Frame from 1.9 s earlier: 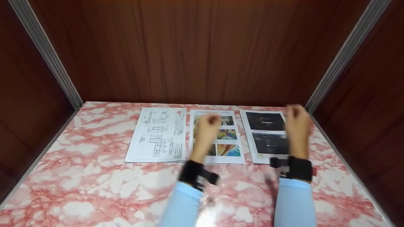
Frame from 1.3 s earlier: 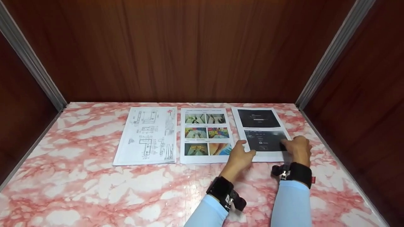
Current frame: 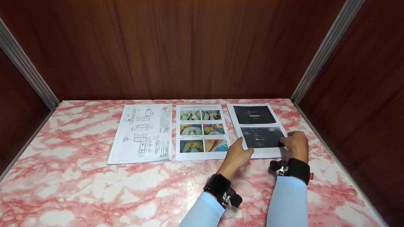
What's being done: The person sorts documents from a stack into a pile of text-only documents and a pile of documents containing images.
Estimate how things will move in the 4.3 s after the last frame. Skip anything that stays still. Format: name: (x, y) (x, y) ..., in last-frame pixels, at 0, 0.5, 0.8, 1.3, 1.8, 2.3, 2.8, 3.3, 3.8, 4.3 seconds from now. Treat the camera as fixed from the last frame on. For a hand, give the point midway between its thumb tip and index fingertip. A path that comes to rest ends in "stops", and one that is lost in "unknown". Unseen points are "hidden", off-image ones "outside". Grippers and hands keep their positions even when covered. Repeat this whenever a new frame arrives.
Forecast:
sheet with two dark screenshots: (258, 128) (258, 130) (259, 134) (260, 134) (250, 121) (218, 111) (203, 121) (204, 128) stops
left hand: (249, 141) (245, 138) (245, 143) (244, 139) (228, 128) (194, 121) (179, 129) (180, 133) stops
right hand: (288, 135) (289, 139) (288, 139) (284, 137) (278, 127) (249, 114) (233, 123) (232, 127) stops

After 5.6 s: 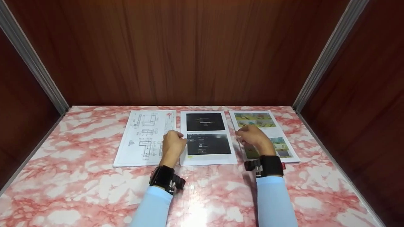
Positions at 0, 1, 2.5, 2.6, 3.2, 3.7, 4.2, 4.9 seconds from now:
sheet with green photo grids: (263, 132) (263, 132) (259, 134) (260, 137) (261, 137) (256, 125) (237, 118) (212, 115)
left hand: (190, 136) (248, 145) (252, 155) (252, 157) (245, 150) (236, 142) (217, 134) (191, 130)
right hand: (241, 130) (290, 142) (288, 144) (288, 146) (286, 145) (281, 135) (265, 124) (240, 122)

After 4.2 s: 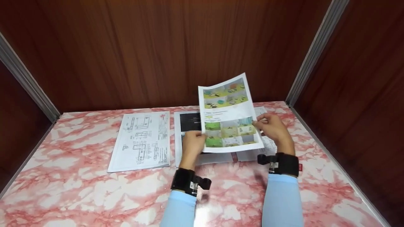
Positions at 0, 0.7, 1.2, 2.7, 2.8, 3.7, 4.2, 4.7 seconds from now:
sheet with green photo grids: (229, 117) (203, 115) (200, 127) (200, 134) stops
left hand: (210, 133) (184, 130) (180, 140) (178, 143) (178, 142) (211, 126) (240, 140) (242, 142)
right hand: (258, 120) (233, 120) (230, 129) (232, 135) (232, 136) (262, 105) (280, 131) (285, 142)

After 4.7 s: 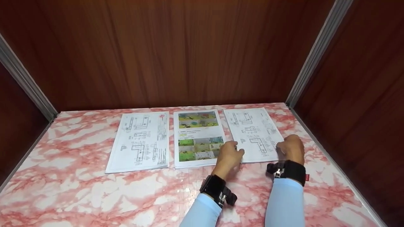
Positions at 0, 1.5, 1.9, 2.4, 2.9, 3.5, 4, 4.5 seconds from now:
technical drawing sheet: (254, 132) (258, 132) (259, 135) (259, 135) (263, 130) (252, 126) (248, 122) hidden
left hand: (243, 144) (246, 143) (250, 150) (251, 154) (243, 143) (234, 130) (228, 126) unknown
right hand: (285, 144) (292, 132) (289, 136) (288, 137) (293, 129) (283, 125) (278, 121) unknown

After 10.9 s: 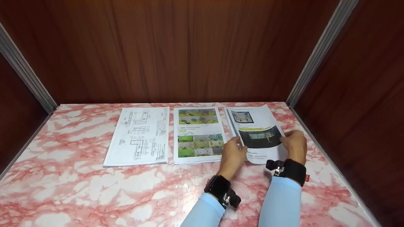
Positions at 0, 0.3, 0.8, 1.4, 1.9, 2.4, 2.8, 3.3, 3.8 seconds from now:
sheet with two photos and yellow highlight: (256, 132) (257, 134) (259, 134) (237, 112) (202, 111) (199, 125) (199, 129) (201, 132) (200, 132)
left hand: (246, 141) (244, 142) (241, 143) (216, 128) (182, 126) (177, 137) (178, 141) (177, 142) (177, 138)
right hand: (286, 136) (287, 142) (285, 141) (266, 122) (233, 119) (228, 130) (227, 131) (228, 135) (230, 134)

